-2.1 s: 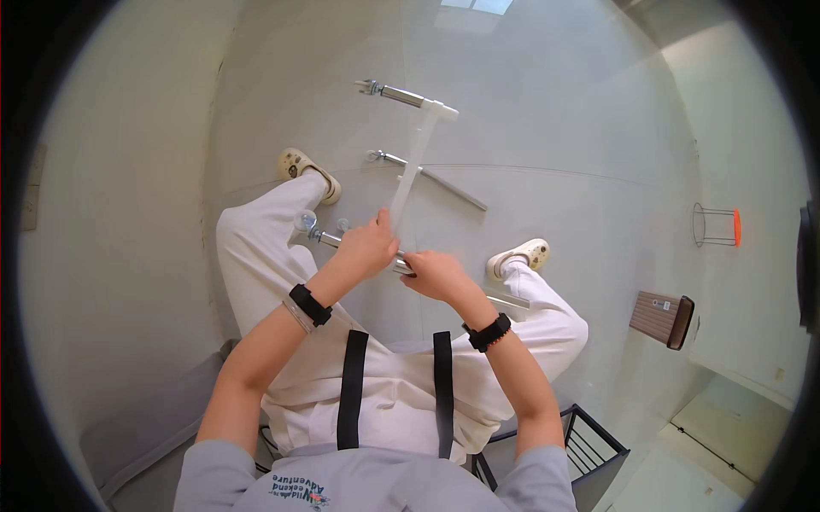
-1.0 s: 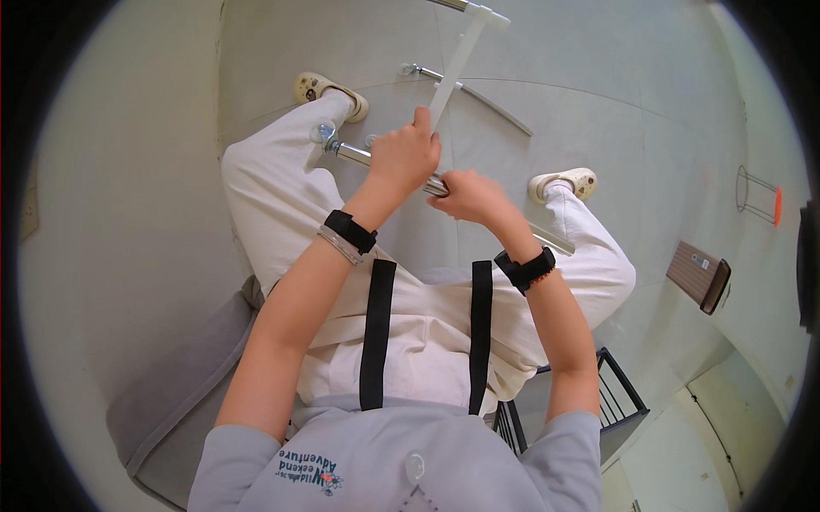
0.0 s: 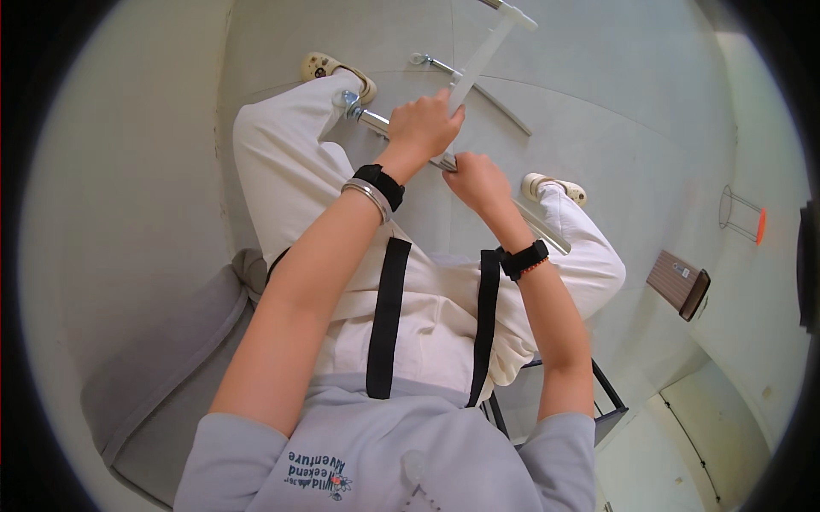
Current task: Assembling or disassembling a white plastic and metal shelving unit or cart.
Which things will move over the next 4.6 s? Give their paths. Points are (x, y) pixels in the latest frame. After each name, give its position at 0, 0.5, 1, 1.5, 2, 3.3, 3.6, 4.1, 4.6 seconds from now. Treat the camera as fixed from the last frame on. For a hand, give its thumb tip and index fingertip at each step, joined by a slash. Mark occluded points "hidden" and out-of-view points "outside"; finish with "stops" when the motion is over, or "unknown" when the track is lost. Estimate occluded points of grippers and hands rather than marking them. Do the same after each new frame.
right hand: (450, 174)/(457, 175) (455, 171)/(466, 171) (458, 178)/(478, 176) (462, 180)/(491, 186) (458, 181)/(486, 190) (463, 181)/(490, 189) stops

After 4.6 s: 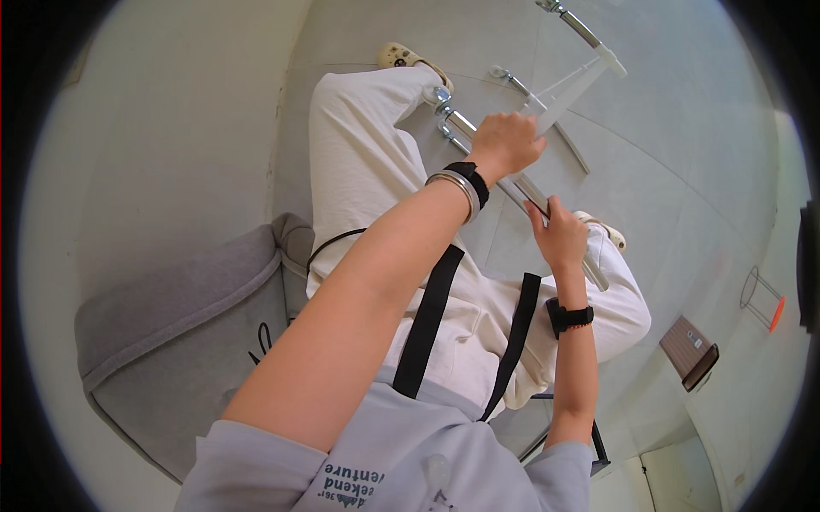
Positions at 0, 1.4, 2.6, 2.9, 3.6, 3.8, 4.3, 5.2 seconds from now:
long chrome tube: (564, 232) (561, 221) (562, 223) (562, 224) (552, 230) (552, 234) (550, 251) (587, 233)
right hand: (528, 203)/(550, 217) (534, 205)/(555, 216) (533, 204)/(553, 216) (533, 204)/(553, 218) (526, 206)/(545, 223) (525, 208)/(546, 226) (523, 233)/(543, 251) (574, 228)/(579, 222)

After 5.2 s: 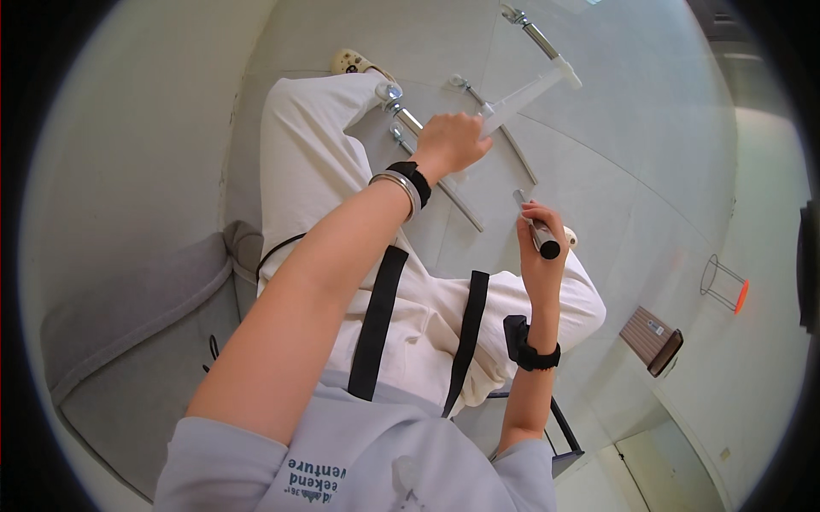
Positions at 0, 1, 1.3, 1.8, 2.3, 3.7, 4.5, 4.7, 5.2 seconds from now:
white plastic cart shelf with legs: (500, 113) (498, 113) (497, 115) (496, 118) (497, 120) (509, 139) (534, 126) (529, 132) (522, 129)
long chrome tube: (536, 224) (572, 453) hidden hidden hidden hidden hidden hidden hidden
short chrome leg with caster wheel: (402, 114) (404, 117) (404, 119) (403, 116) (402, 115) (412, 128) (422, 108) (419, 108) (412, 108)
left hand: (487, 141)/(470, 135) (488, 145)/(471, 140) (488, 146)/(472, 140) (485, 143)/(470, 137) (484, 142)/(469, 135) (485, 174)/(474, 161) (481, 157)/(513, 148) (483, 140)/(521, 148) (488, 126)/(489, 121)
right hand: (522, 220)/(527, 214) (580, 445)/(574, 450) (452, 470)/(445, 473) (418, 467)/(413, 471) (404, 465)/(402, 469) (534, 204)/(540, 198) (464, 200)/(472, 195) (477, 207)/(483, 202) (487, 217)/(489, 213)

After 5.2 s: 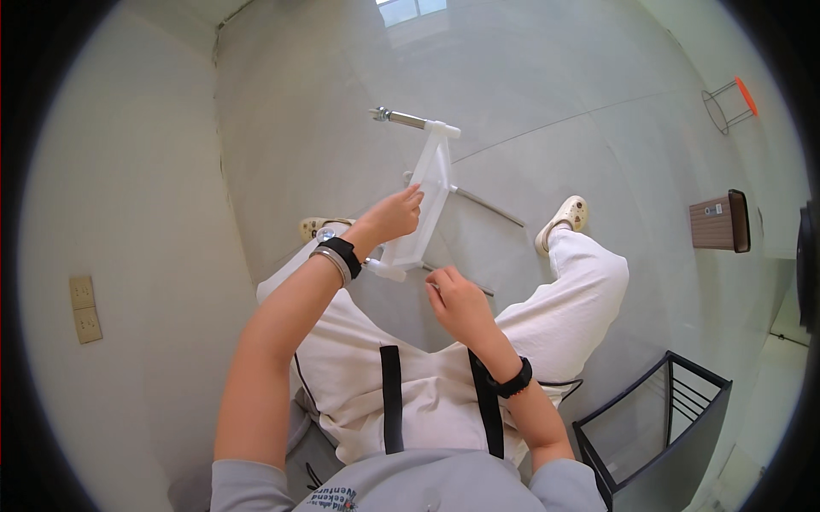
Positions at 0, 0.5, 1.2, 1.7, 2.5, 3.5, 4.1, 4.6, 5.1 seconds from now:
white plastic cart shelf with legs: (428, 195) (386, 191) (392, 162) (404, 162) (445, 193) (438, 193) stops
short chrome leg with caster wheel: (346, 250) (366, 260) (389, 247) (405, 253) (462, 278) (449, 273) stops
left hand: (403, 216)/(402, 212) (358, 192)/(360, 189) (377, 200)/(361, 191) (388, 196)/(371, 202) (436, 226)/(422, 229) (447, 219)/(425, 231) (437, 214)/(421, 225) stops
right hand: (432, 289)/(433, 283) (443, 283)/(443, 280) (439, 289)/(440, 288) (443, 284)/(444, 280) (449, 274)/(457, 265) (427, 279)/(431, 272) (426, 268)/(429, 265) stops

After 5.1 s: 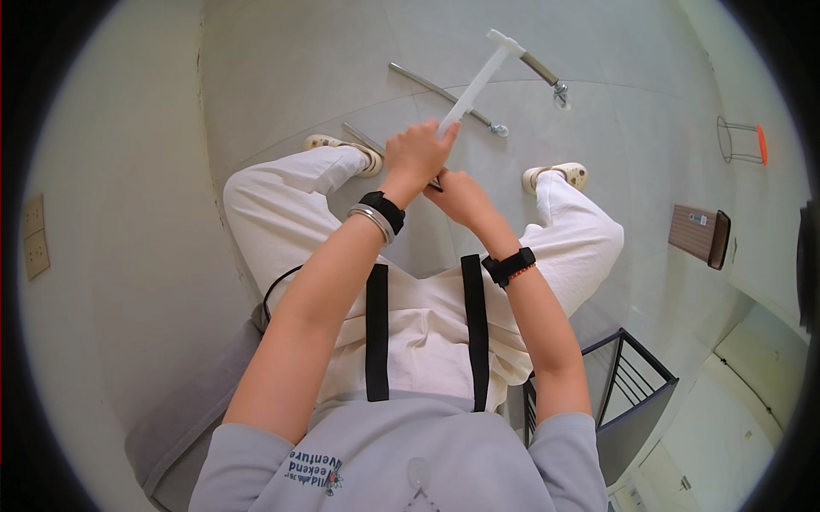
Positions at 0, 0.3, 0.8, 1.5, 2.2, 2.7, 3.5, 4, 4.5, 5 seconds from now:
short chrome leg with caster wheel: (454, 196) (452, 195) (450, 195) (446, 194) (448, 197) (447, 196) (444, 195) (433, 203) (430, 203) (423, 204)
left hand: (459, 127)/(433, 143) (460, 127)/(432, 142) (463, 127)/(435, 142) (467, 133)/(434, 143) (468, 135)/(436, 147) (465, 133)/(435, 146) (459, 131)/(427, 148) (436, 136)/(407, 155) (434, 141)/(408, 152) (424, 146)/(402, 154)
right hand: (422, 187)/(433, 183) (426, 189)/(436, 185) (423, 184)/(435, 181) (416, 186)/(430, 184) (428, 190)/(434, 174) (427, 191)/(432, 177) (424, 191)/(427, 174) (414, 201)/(416, 183) (416, 198)/(415, 185) (409, 198)/(405, 186)

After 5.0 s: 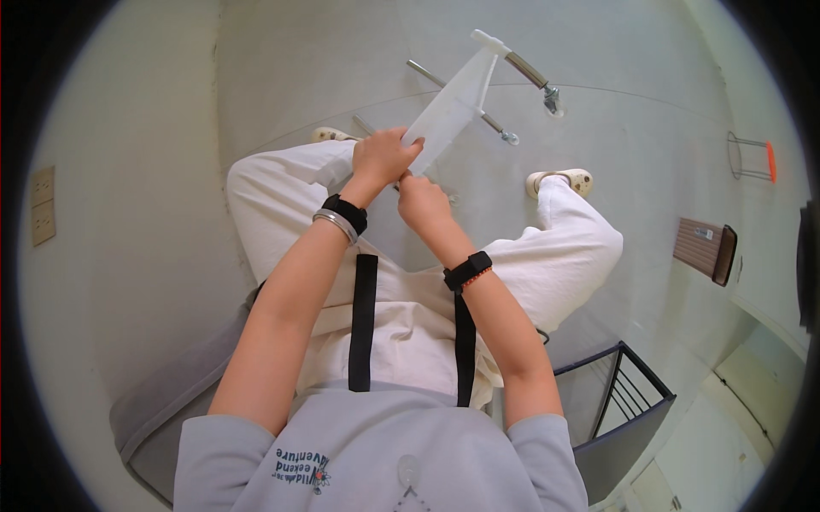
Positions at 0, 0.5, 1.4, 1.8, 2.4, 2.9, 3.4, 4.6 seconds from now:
short chrome leg with caster wheel: (419, 198) (411, 200) (449, 193) (504, 189) (435, 223) (418, 217) (431, 238) (428, 251)
left hand: (423, 141)/(401, 148) (412, 141)/(392, 150) (411, 128)/(391, 138) (450, 126)/(431, 117) (412, 231)/(421, 210) (388, 226)/(397, 206) (399, 237)/(412, 224) (416, 261)/(420, 247)
right hand: (406, 191)/(403, 180) (399, 198)/(396, 180) (430, 196)/(438, 186) (487, 196)/(503, 168) (466, 235)/(476, 200) (497, 234)/(502, 207) (445, 261)/(453, 234) (440, 272)/(446, 251)

